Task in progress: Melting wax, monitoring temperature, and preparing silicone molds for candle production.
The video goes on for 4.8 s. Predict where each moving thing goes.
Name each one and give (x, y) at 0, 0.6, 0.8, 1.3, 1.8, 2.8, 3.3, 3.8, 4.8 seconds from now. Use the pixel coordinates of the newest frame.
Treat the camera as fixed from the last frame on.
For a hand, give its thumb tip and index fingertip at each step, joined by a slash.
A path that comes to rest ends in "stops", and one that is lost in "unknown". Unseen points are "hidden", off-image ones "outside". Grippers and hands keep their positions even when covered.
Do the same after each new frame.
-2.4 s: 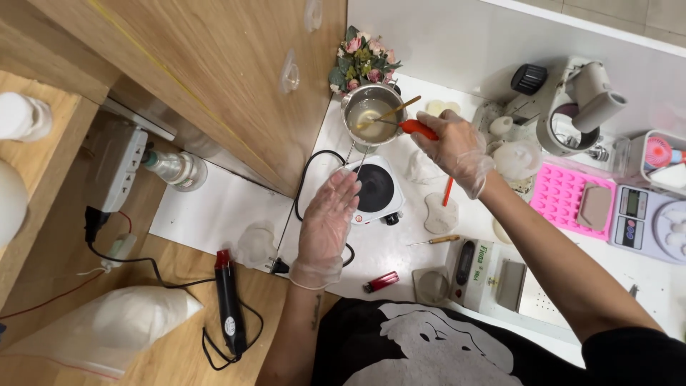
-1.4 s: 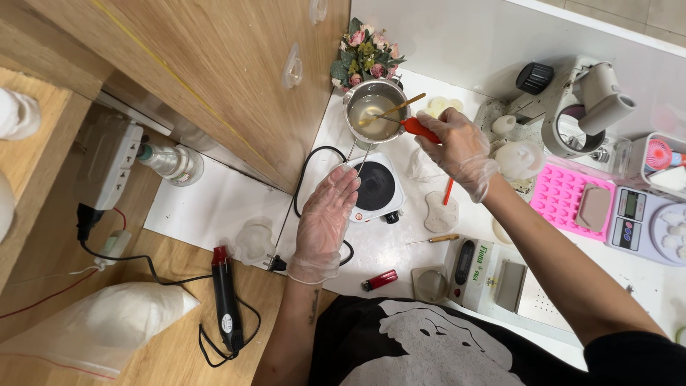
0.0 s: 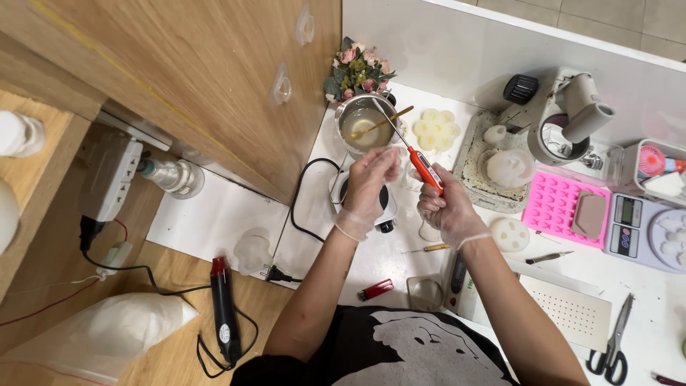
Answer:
red probe thermometer: (416, 161) (417, 171) (417, 174) (417, 183) (417, 185) (420, 193) (412, 198) (419, 193) (427, 194)
left hand: (391, 152)/(399, 153) (387, 124)/(399, 118) (386, 122)/(399, 119) (386, 127)/(396, 120) (385, 127)/(394, 120) (366, 132)/(391, 117) (356, 135)/(373, 147) (367, 132)/(386, 123) (375, 142)/(389, 138)
right hand: (437, 164)/(416, 174) (437, 177)/(417, 190) (433, 182)/(421, 196) (433, 192)/(420, 207) (435, 197)/(420, 211) (438, 201)/(430, 218) (427, 213)/(426, 228) (442, 200)/(421, 216) (456, 201)/(438, 219)

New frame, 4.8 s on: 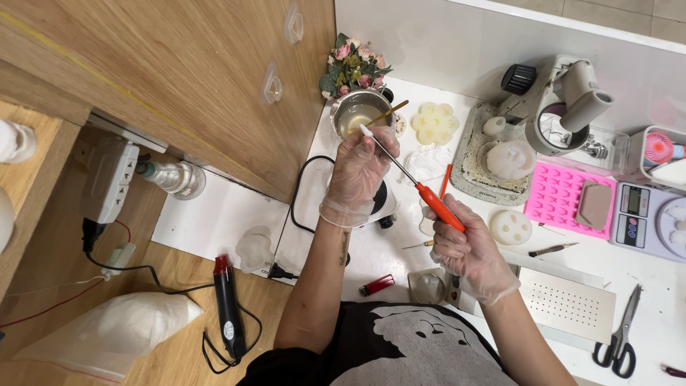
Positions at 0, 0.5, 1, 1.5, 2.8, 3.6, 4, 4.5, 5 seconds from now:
red probe thermometer: (423, 191) (423, 199) (422, 202) (459, 204) (479, 220) (479, 220) (469, 219) (437, 211) (494, 216)
left hand: (367, 141)/(381, 136) (356, 137)/(371, 137) (349, 128)/(356, 117) (353, 131)/(358, 110) (369, 152)/(382, 157) (379, 158)/(394, 158) (374, 159)/(391, 164) (347, 166)/(358, 165) (321, 162)/(336, 152)
right hand: (453, 197)/(436, 216) (446, 202)/(436, 221) (445, 207)/(435, 225) (486, 208)/(464, 226) (515, 233)/(502, 227) (513, 229)/(498, 229) (507, 227)/(492, 230) (472, 213)/(463, 227) (525, 219)/(517, 237)

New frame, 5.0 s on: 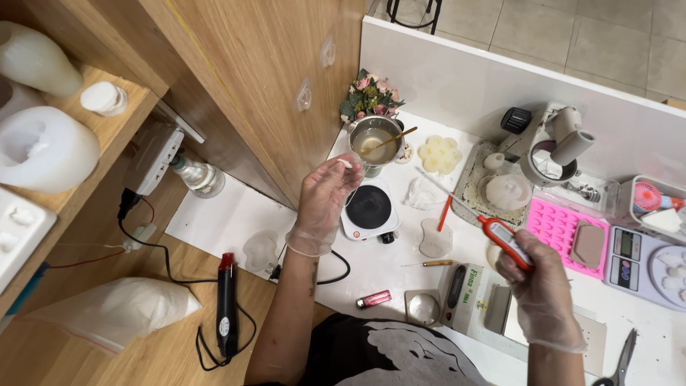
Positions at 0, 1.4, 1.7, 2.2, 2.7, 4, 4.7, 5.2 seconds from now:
red probe thermometer: (491, 226) (431, 234) (410, 230) (402, 231) stops
left hand: (339, 163)/(353, 157) (330, 206)/(336, 213) (332, 224)/(339, 231) (367, 236)/(370, 243) (404, 256)/(408, 263) (493, 198)/(487, 182) (483, 202)/(478, 186) (493, 197)/(485, 182)
right hand: (519, 232)/(511, 249) (432, 252)/(434, 240) (417, 262)/(422, 231) (448, 268)/(455, 245) (524, 264)/(525, 250) (519, 193)/(520, 194) (524, 193)/(523, 194) (512, 195)/(505, 191)

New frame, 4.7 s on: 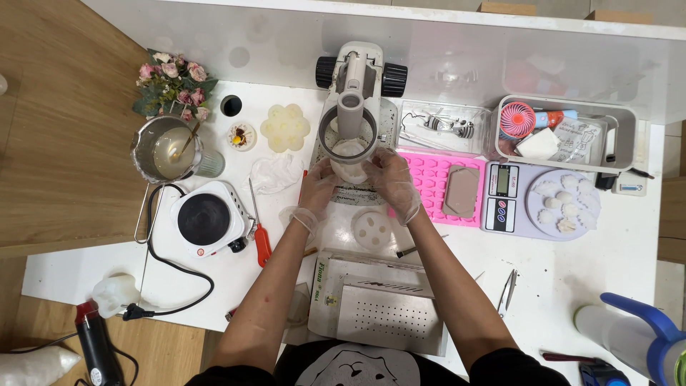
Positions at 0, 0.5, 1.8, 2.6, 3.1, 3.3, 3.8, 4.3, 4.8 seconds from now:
steel melting pot with wire handle: (166, 149) (166, 149) (166, 149) (166, 149) (167, 166) (190, 177) (280, 175) (285, 165) (304, 161)
gold stirring spoon: (187, 140) (187, 140) (187, 140) (187, 140) (187, 156) (211, 166) (296, 169) (299, 160) (328, 159)
round translucent silicone mold: (352, 165) (353, 167) (349, 169) (349, 169) (349, 169) (349, 169) (351, 170) (345, 173) (345, 179)
left hand: (338, 179)/(335, 157) (343, 172)/(341, 152) (319, 185)/(311, 175) (137, 186)/(168, 208) (156, 196)/(183, 214) (181, 210)/(207, 230) (275, 211)/(289, 228) (284, 202)/(297, 219) (299, 199)/(311, 216)
right hand: (365, 164)/(369, 162) (364, 163)/(363, 157) (380, 171)/(382, 161) (389, 251)/(390, 239) (374, 244)/(376, 233) (374, 208)/(381, 191) (361, 163)/(380, 144) (357, 176)/(370, 161) (350, 151)/(353, 140)

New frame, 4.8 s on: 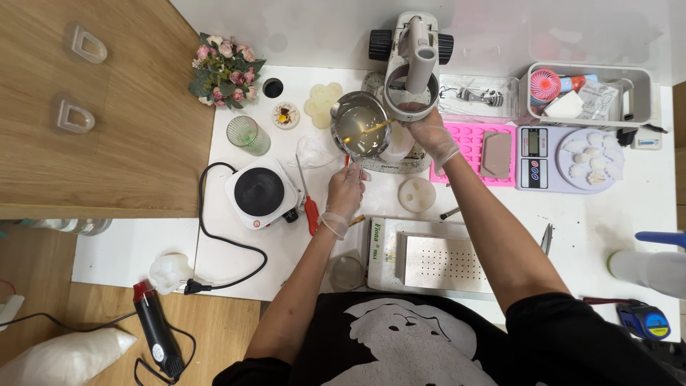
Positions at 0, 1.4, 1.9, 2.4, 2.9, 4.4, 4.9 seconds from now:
gold stirring spoon: (369, 130) (385, 115) (385, 116) (385, 115) (384, 116) (384, 124) (378, 133)
right hand: (396, 117)/(396, 108) (425, 124)/(419, 116) (425, 125)/(419, 117) (425, 125)/(418, 117) (424, 124)/(418, 117) (419, 125)/(415, 123) (412, 130)/(407, 126)

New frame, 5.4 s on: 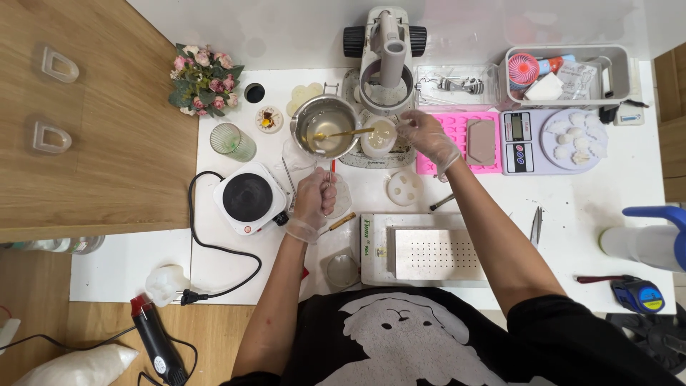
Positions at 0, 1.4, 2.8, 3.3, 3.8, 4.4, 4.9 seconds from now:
steel melting pot with wire handle: (325, 128) (276, 157) (285, 165) (288, 172) stops
gold stirring spoon: (341, 133) (295, 159) (303, 170) (308, 175) stops
thin dark-handled craft tool: (443, 202) (443, 202) (443, 202) (449, 203) (431, 132) (406, 126) (405, 125)
left hand: (319, 168)/(335, 181) (276, 200)/(294, 210) (281, 212)/(300, 223) (282, 218)/(301, 229) stops
right hand: (397, 129)/(403, 116) (398, 115)/(393, 108) (451, 173)/(450, 166) (454, 200)/(457, 196) (451, 131)/(447, 129) (413, 126)/(410, 124) (410, 128)/(408, 124)

